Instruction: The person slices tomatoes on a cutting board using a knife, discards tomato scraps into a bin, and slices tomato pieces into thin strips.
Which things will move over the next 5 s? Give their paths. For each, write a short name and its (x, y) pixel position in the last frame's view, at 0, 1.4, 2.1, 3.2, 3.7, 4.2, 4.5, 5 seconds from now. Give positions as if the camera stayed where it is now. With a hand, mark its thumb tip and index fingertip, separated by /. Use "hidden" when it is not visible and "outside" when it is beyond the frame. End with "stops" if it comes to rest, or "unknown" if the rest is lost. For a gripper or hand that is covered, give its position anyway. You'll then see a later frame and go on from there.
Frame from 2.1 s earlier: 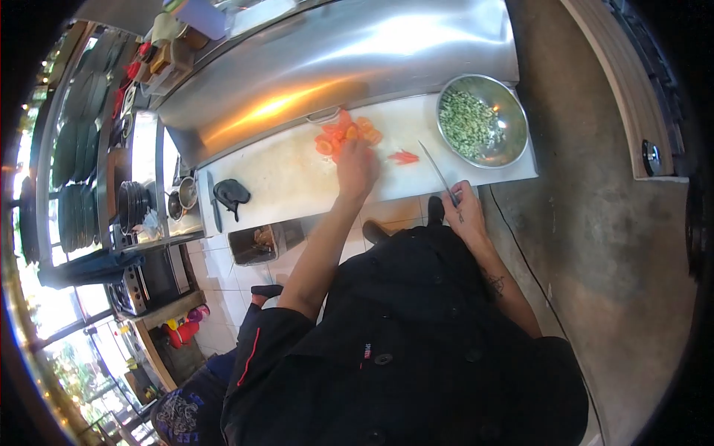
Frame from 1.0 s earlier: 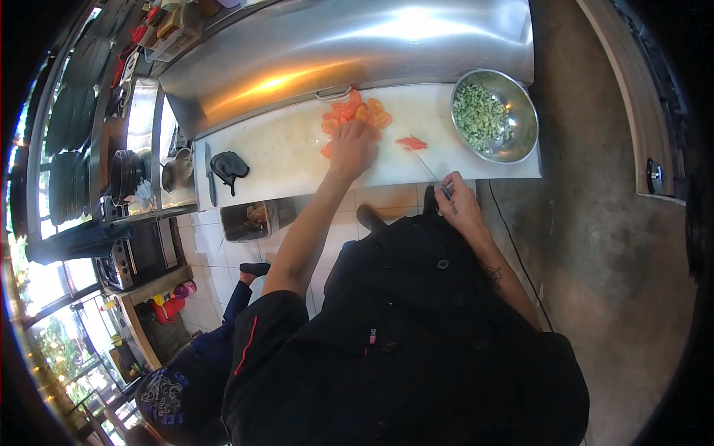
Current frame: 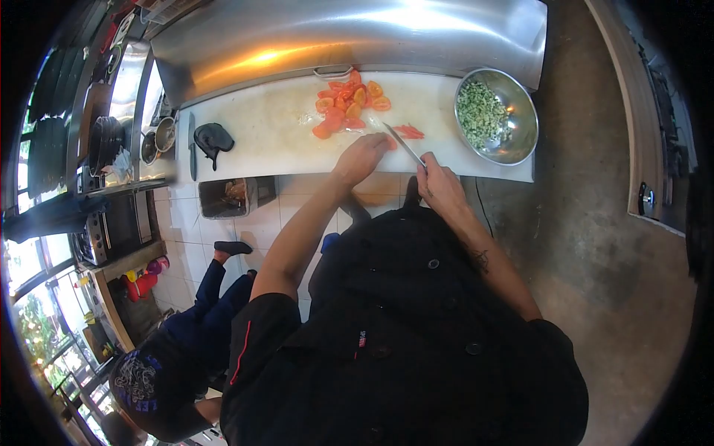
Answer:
kitchen knife: (411, 153) (394, 143) (395, 144) (399, 147) (398, 146) (397, 145) (398, 147) (406, 155)
right hand: (421, 168)/(425, 166) (405, 165)/(410, 166) (402, 165)/(408, 167) (411, 167)/(416, 167) (406, 166)/(412, 168) (407, 162)/(414, 162) (408, 165)/(414, 166) (416, 165)/(424, 160)

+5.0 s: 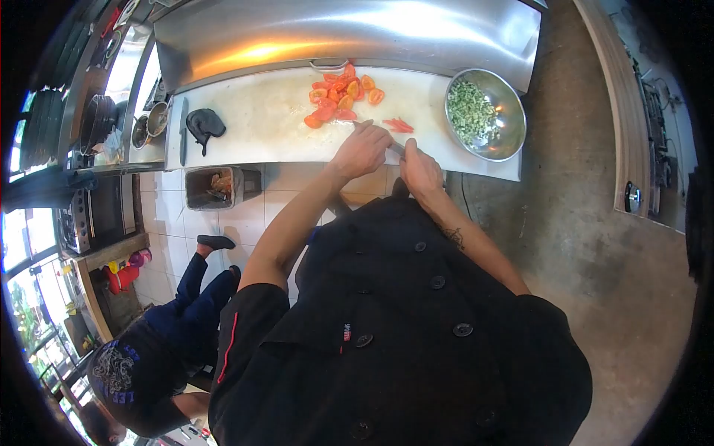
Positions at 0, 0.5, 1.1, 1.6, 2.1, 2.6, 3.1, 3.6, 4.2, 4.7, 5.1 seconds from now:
kitchen knife: (395, 147) (422, 173) (441, 182) (428, 167) (402, 145) (385, 149) (382, 148) (375, 139) (370, 133) (374, 138) (374, 141)
red tomato piece: (345, 115) (345, 115) (345, 115) (342, 110) (360, 131) (372, 143) stops
left hand: (380, 150)/(389, 141) (375, 136)/(386, 128) (398, 136)/(400, 128) (345, 123)/(349, 120) (351, 137)/(359, 132) (362, 150)/(371, 146) stops
right hand: (404, 157)/(413, 153) (434, 194)/(443, 187) (448, 201)/(455, 202) (435, 183)/(443, 185) (407, 160)/(418, 162) (395, 164)/(402, 164) (392, 166)/(398, 168) (385, 156)/(392, 159) (378, 149)/(385, 151) (383, 154)/(389, 155) (384, 158)/(391, 161)

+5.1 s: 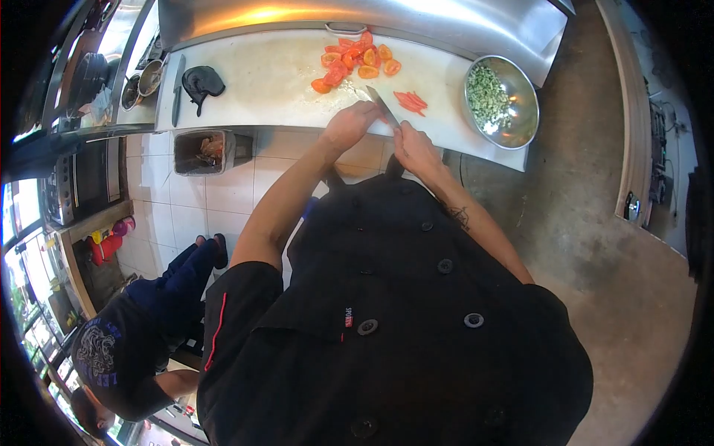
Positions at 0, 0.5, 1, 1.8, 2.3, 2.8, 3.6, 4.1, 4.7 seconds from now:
kitchen knife: (387, 113) (390, 113) (386, 115) (387, 118) (395, 124) (409, 140) (455, 148) (395, 116) (390, 118)
red tomato piece: (383, 116) (382, 115) (388, 111) (389, 110) (391, 111) (384, 111) (409, 106) hidden hidden
orange tomato piece: (368, 71) (368, 71) (368, 71) (368, 71) (368, 71) (368, 71) (374, 59) (375, 110) (376, 111)
left hand: (372, 121)/(382, 119) (372, 121)/(381, 117) (371, 122)/(380, 117) (371, 121)/(379, 115) (378, 124)/(389, 117) (368, 116)/(383, 98) (375, 85)/(376, 74) (365, 124)/(376, 116) (367, 119)/(376, 111)
right hand: (396, 131)/(402, 135) (394, 126)/(399, 131) (395, 133)/(402, 138) (397, 134)/(406, 139) (401, 136)/(412, 134) (424, 161)/(433, 157) (455, 163)/(464, 170) (410, 136)/(417, 140) (402, 140)/(407, 140)

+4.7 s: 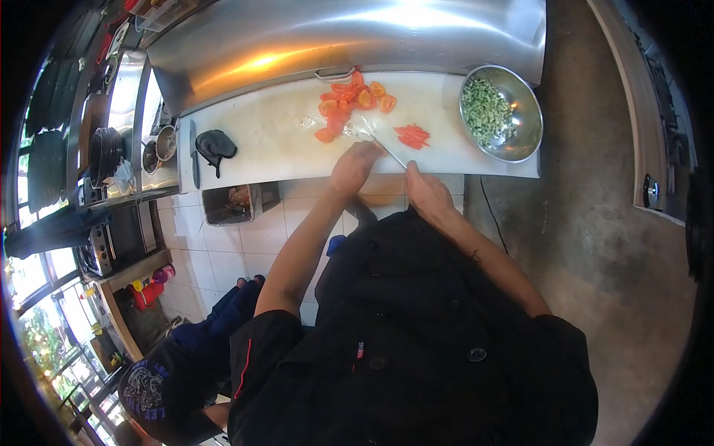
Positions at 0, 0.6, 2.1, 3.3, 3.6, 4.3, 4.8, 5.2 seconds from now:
kitchen knife: (394, 157) (390, 146) (384, 144) (391, 153) (380, 142) stops
right hand: (409, 176)/(414, 175) (402, 165)/(408, 164) (395, 159)/(401, 160) (403, 171)/(410, 171) (396, 159)/(402, 160) stops

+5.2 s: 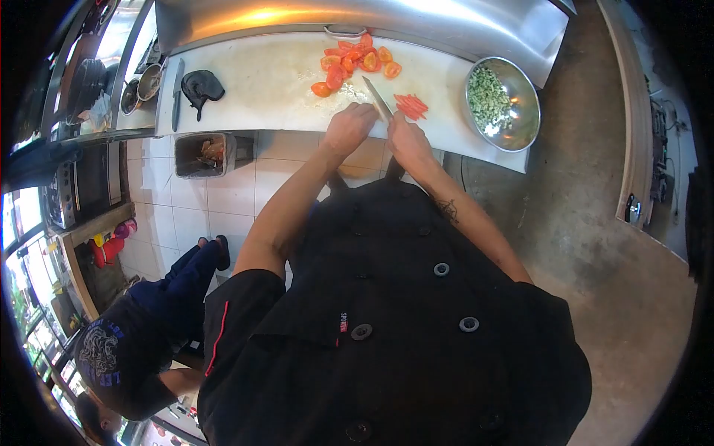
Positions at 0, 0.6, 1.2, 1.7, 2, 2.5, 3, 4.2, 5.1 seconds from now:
kitchen knife: (383, 106) (381, 111) (382, 114) (386, 117) (394, 125) (445, 147) (450, 148) (400, 123) (399, 126)
orange tomato piece: (382, 114) (387, 113) (385, 111) (387, 112) (391, 111) (393, 115) (404, 113) stops
red tomato piece: (335, 80) (335, 80) (335, 80) (335, 80) (335, 80) (335, 80) (337, 78) (373, 117) (385, 122)
left hand: (372, 121)/(374, 118) (373, 121)/(375, 115) (372, 121)/(375, 116) (370, 122)/(372, 115) (377, 123)/(387, 114) (383, 116)/(392, 113) (355, 88)/(348, 77) (362, 123)/(372, 113) (368, 130)/(380, 122)
right hand: (390, 123)/(396, 125) (390, 130)/(396, 135) (392, 133)/(398, 134) (399, 131)/(408, 131) (398, 135)/(409, 131) (447, 163)/(454, 166) (452, 165)/(457, 170) (409, 140)/(417, 142) (408, 146)/(414, 148)

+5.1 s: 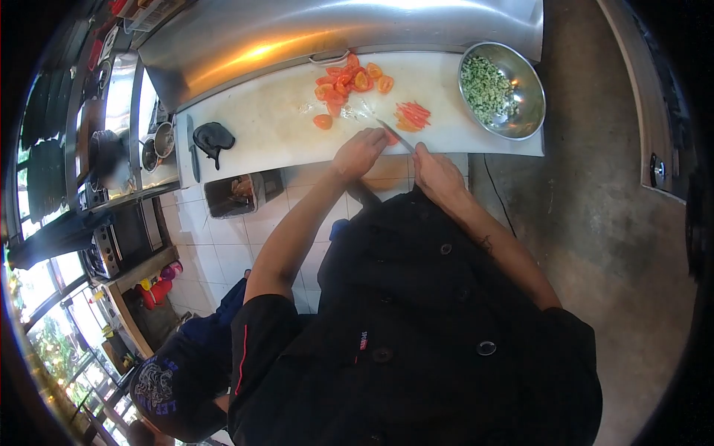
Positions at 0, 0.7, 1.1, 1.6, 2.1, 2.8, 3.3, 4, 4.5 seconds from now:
kitchen knife: (403, 140) (399, 141) (390, 132) stops
right hand: (415, 158)/(422, 159) (415, 159)/(422, 161) (404, 148)/(411, 150) (404, 149)/(412, 152) (398, 147)/(406, 148) (399, 145)/(407, 148) (398, 151)/(407, 153) (399, 149)/(409, 153) (396, 148)/(406, 148)

